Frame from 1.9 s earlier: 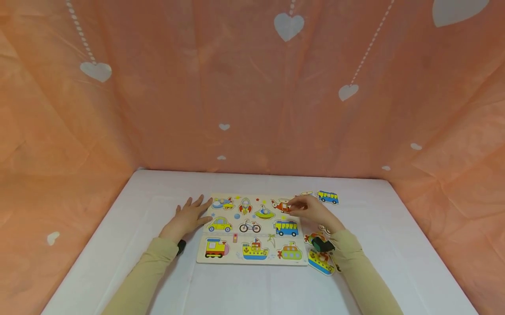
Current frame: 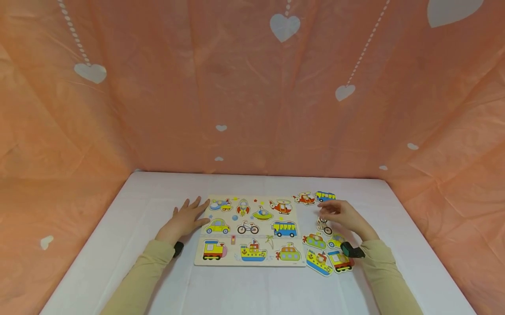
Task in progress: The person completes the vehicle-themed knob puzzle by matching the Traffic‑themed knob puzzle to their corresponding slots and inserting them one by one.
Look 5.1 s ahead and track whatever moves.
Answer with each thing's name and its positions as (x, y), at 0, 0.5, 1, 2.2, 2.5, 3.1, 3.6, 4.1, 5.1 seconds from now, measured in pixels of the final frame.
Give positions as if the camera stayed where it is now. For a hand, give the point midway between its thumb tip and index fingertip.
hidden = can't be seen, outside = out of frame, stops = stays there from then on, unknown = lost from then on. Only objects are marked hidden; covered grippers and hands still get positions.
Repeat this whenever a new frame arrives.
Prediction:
right hand: (316, 212) (312, 208) (306, 203) (301, 198) stops

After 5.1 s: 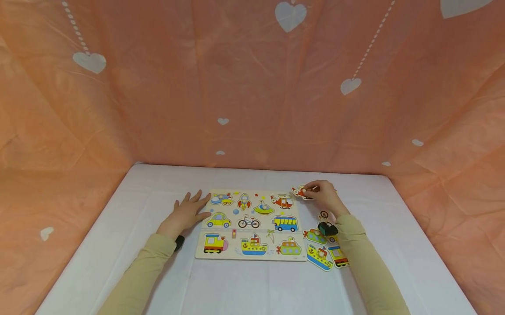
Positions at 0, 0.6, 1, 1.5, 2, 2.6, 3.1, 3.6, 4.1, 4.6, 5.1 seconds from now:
red helicopter puzzle piece: (301, 192) (294, 194) (285, 198) (281, 200) stops
right hand: (301, 191) (294, 194) (286, 196) (280, 198) stops

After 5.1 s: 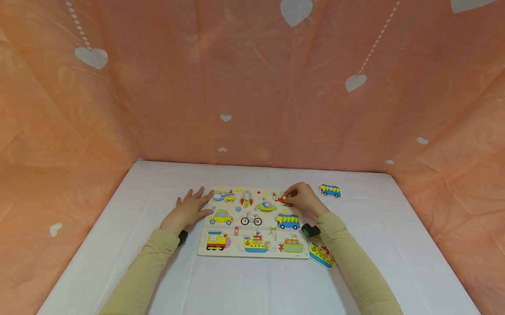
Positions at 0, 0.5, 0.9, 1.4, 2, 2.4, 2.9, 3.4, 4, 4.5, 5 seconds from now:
right hand: (281, 200) (282, 199) (289, 198) (308, 200) (325, 212) (331, 221) (337, 228) (339, 232) (341, 234) stops

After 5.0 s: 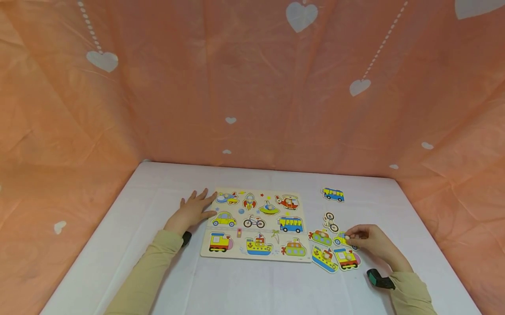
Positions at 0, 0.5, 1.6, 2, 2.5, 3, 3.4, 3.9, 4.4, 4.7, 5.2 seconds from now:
yellow car puzzle piece: (346, 242) (346, 240) (330, 223) (318, 220) (300, 216) (285, 215) (274, 214) (257, 215) (241, 217) (235, 217) (226, 219)
right hand: (342, 240) (342, 239) (327, 223) (315, 219) (297, 214) (282, 213) (272, 212) (255, 212) (239, 214) (233, 214) (223, 216)

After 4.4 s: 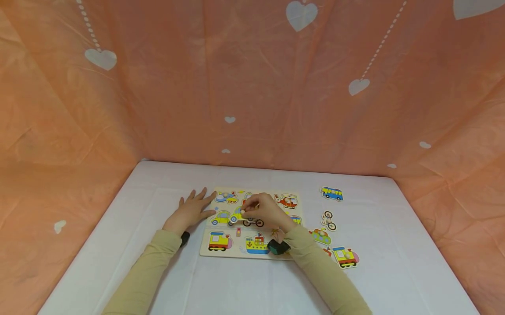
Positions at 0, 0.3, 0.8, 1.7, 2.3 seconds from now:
yellow car puzzle piece: (241, 216) (235, 216) (225, 218) (223, 218) hidden
right hand: (238, 213) (233, 213) (223, 215) (219, 218) unknown

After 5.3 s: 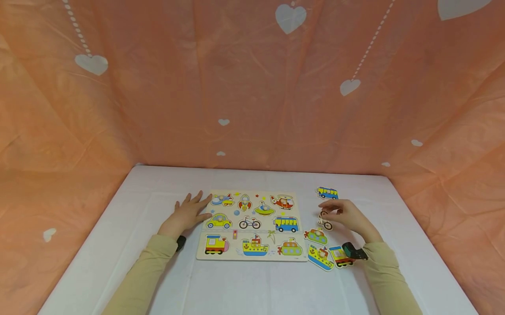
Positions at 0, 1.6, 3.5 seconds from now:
bicycle puzzle piece: (325, 220) (326, 220) (316, 213)

